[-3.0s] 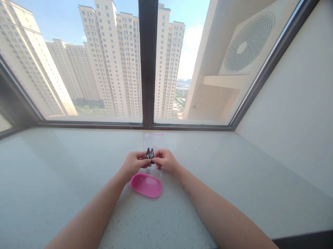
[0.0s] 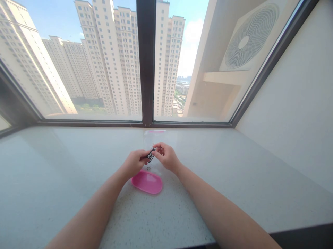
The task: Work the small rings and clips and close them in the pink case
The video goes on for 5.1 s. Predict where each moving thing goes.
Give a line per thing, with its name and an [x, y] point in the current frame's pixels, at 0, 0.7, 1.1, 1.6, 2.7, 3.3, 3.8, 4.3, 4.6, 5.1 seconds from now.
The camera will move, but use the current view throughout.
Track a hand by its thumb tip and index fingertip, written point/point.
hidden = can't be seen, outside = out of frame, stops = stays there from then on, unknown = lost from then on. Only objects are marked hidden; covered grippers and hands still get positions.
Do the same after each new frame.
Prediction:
black snap hair clip: [149, 156] [162, 139] [160, 142] [156, 149] hidden hidden hidden hidden hidden hidden
black snap hair clip: [151, 155] [163, 140] [161, 142] [157, 148] hidden hidden hidden hidden hidden hidden
pink oval tray: [147, 182] [147, 182] [147, 182] [147, 182] [149, 151] [157, 145] [157, 145] [155, 148] stops
left hand: [148, 160]/[155, 156] [139, 145]/[139, 148] [141, 147]/[140, 153] [143, 166]/[136, 169] [139, 146]/[138, 150] [149, 154]/[149, 144] [151, 154]/[147, 140] [152, 157]/[147, 139] [152, 156]/[148, 140] [152, 156]/[150, 141]
right hand: [153, 153]/[154, 150] [169, 139]/[169, 141] [166, 141]/[166, 142] [166, 142]/[164, 140] [151, 160]/[150, 150] [158, 149]/[158, 144] [158, 149]/[160, 142] [157, 155]/[157, 144] [158, 154]/[156, 148] [158, 154]/[155, 149]

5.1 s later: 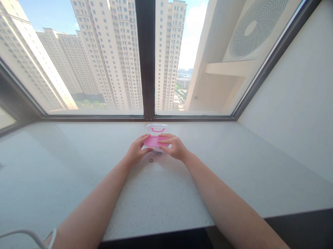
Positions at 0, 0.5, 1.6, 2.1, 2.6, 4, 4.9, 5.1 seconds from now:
pink oval tray: [157, 142] [154, 141] [161, 136] stops
clear case with pink handle: [157, 140] [155, 140] [161, 135] stops
small silver ring: [139, 151] [139, 151] [139, 151] [139, 151] [141, 150] [150, 155] stops
small silver trinket: hidden hidden hidden [161, 153] [160, 156] [151, 157] stops
left hand: [154, 149]/[152, 135] [151, 143]/[149, 135] [145, 153]/[145, 153] [145, 153]/[145, 153] [145, 151]/[144, 152] [152, 154]/[151, 155] stops
right hand: [160, 147]/[157, 143] [159, 147]/[154, 141] [167, 140]/[164, 135] [161, 152]/[160, 152] [161, 155]/[161, 155] [152, 157]/[152, 155] [152, 157]/[152, 162] [152, 159]/[152, 163]

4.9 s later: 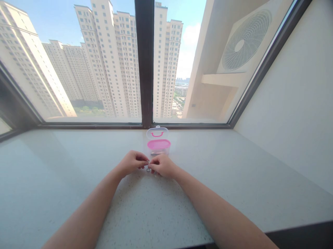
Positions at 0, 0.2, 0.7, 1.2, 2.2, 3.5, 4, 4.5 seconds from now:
small silver ring: [147, 164] [147, 164] [148, 163] [149, 162] [149, 159] [147, 155] [148, 155] [148, 157]
small silver trinket: [149, 167] [149, 166] [149, 164] [150, 163] [150, 158] stops
left hand: [148, 163]/[149, 164] [148, 164]/[150, 163] [149, 162]/[150, 162] [150, 163]/[149, 164] [149, 160]/[149, 161] [147, 154]/[146, 157] [148, 155]/[146, 157] [149, 158]/[149, 159]
right hand: [149, 166]/[150, 171] [149, 169]/[149, 173] [150, 168]/[150, 172] [151, 163]/[151, 166] [151, 158]/[150, 162] [151, 161]/[154, 167] [152, 158]/[156, 165] [151, 159]/[152, 165]

